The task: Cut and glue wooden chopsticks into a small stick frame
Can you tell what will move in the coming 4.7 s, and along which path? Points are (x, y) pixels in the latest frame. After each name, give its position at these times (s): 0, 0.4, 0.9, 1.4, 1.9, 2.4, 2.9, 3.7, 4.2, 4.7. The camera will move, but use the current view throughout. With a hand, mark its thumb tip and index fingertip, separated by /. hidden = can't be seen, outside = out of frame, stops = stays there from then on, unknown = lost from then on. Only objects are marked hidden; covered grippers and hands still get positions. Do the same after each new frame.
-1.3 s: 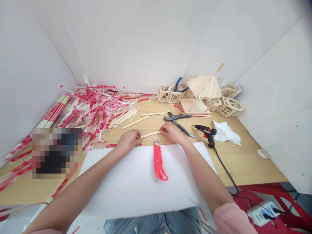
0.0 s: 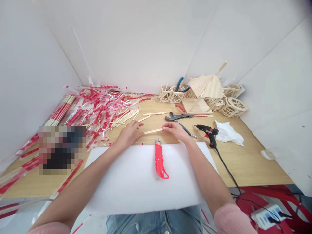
wooden chopstick piece: (153, 131) (155, 127) (152, 127) (152, 125) (158, 122) (153, 128) (154, 125) stops
wooden chopstick piece: (144, 119) (144, 119) (144, 119) (144, 119) (142, 121) (151, 125) (155, 121) (156, 125) stops
left hand: (143, 133)/(143, 126) (147, 133)/(145, 128) (144, 130)/(142, 128) (143, 128)/(140, 124) (132, 125)/(132, 118) (138, 128)/(139, 121) (143, 127)/(141, 118) (146, 129)/(144, 120) stops
right hand: (163, 129)/(162, 129) (166, 123)/(166, 124) (165, 124)/(164, 124) (165, 123)/(162, 122) (172, 119)/(170, 118) (166, 123)/(165, 124) (168, 121)/(167, 123) stops

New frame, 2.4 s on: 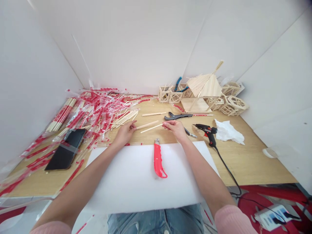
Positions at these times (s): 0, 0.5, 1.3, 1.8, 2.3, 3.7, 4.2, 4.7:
wooden chopstick piece: (147, 125) (152, 121) stops
left hand: (136, 128)/(138, 121) (141, 127)/(139, 119) (143, 129)/(142, 120) (143, 130)/(143, 120) (144, 131)/(144, 121) (142, 128)/(141, 121) stops
right hand: (164, 123)/(163, 124) (166, 121)/(165, 123) (167, 121)/(167, 124) (166, 121)/(167, 124) (167, 120)/(167, 123) (168, 119)/(168, 118) stops

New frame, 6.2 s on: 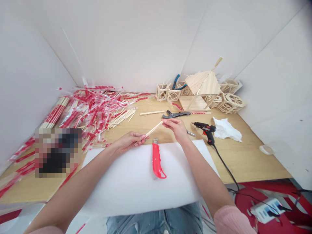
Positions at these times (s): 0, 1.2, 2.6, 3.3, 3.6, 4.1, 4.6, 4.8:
wooden chopstick piece: (154, 129) (154, 127) (147, 133) (138, 124) (138, 127) (138, 127) (139, 122) (151, 114)
wooden chopstick piece: (153, 129) (153, 126) (147, 132) (138, 124) (139, 126) (138, 126) (139, 121) (151, 114)
left hand: (146, 138)/(148, 140) (146, 133)/(149, 135) (141, 128)/(150, 136) (137, 124)/(139, 120) (136, 124)/(138, 122) (139, 127)/(143, 123) (146, 133)/(148, 130) (145, 133)/(144, 130)
right hand: (165, 121)/(163, 120) (161, 125)/(158, 123) (161, 124)/(159, 126) (152, 129)/(150, 129) (150, 133)/(148, 136) (148, 135)/(145, 136) (150, 130)/(146, 136) (156, 124)/(152, 127)

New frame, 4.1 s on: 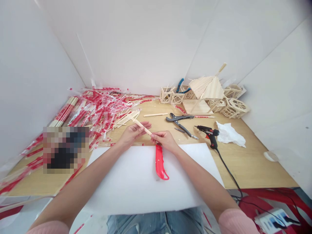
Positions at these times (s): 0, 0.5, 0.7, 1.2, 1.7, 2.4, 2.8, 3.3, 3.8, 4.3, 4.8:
wooden chopstick piece: (142, 127) (143, 123) (155, 116) (144, 122) (157, 130) (159, 128) (153, 129) (156, 125) (155, 127) (158, 128) (160, 130)
wooden chopstick piece: (143, 127) (144, 122) (156, 116) (144, 121) (156, 130) (159, 127) (153, 129) (156, 124) (155, 126) (158, 127) (160, 129)
left hand: (144, 128)/(148, 124) (150, 134)/(152, 131) (149, 134)/(148, 131) (148, 130)/(151, 127) (151, 137)/(150, 142) (149, 132)/(147, 140) (145, 129)/(146, 138) (146, 130)/(143, 133) (143, 127)/(138, 136) (146, 132)/(149, 134) (148, 133)/(152, 134)
right hand: (152, 136)/(149, 137) (154, 131)/(150, 137) (161, 126)/(156, 128) (151, 136)/(148, 136) (159, 129)/(155, 125) (162, 124)/(161, 126) (165, 122)/(164, 124) (170, 121)/(169, 121) (167, 121)/(166, 123) (162, 127)/(161, 125) (163, 127)/(163, 126)

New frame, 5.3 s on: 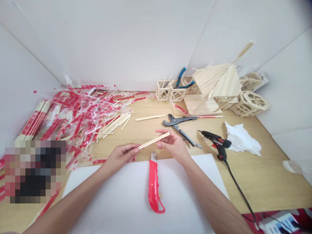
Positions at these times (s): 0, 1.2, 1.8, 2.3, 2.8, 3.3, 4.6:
wooden chopstick piece: (154, 141) (146, 120) stops
wooden chopstick piece: (154, 140) (146, 119) stops
wooden chopstick piece: hidden hidden hidden hidden (107, 101) (111, 107) hidden
left hand: (139, 150)/(142, 148) (121, 134)/(124, 135) (134, 148)/(127, 156) (135, 150)/(132, 155) (135, 151)/(132, 155) (130, 148)/(137, 142) (94, 128)/(100, 121)
right hand: (158, 145)/(157, 133) (159, 115)/(157, 114) (130, 121)/(125, 120) (112, 118)/(113, 118) (116, 107)/(111, 100) (86, 130)/(73, 132) (122, 112)/(117, 111)

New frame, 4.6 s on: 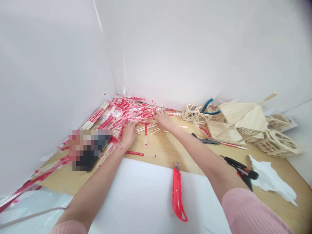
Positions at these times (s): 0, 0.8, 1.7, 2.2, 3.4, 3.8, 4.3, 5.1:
wooden chopstick piece: (178, 132) (178, 132) (178, 132) (185, 131) (192, 125) (191, 124) (190, 123) (185, 128)
wooden chopstick piece: (178, 132) (178, 132) (178, 132) (184, 131) (191, 125) (190, 124) (189, 123) (184, 128)
wooden chopstick piece: hidden (160, 118) (159, 170) (199, 132) (193, 126) (192, 125) (192, 123) (186, 129)
left hand: (135, 128)/(139, 124) (142, 132)/(142, 131) (138, 122)/(138, 120) (176, 133)/(178, 133) (195, 130)/(190, 126) (195, 129)/(191, 125) (194, 128)/(189, 124) (190, 135)/(187, 132)
right hand: (158, 121)/(154, 120) (161, 110)/(159, 103) (166, 180)/(159, 177) (194, 137)/(189, 134) (193, 133)/(189, 135) (194, 132)/(190, 133) (195, 130)/(190, 131) (186, 136)/(182, 137)

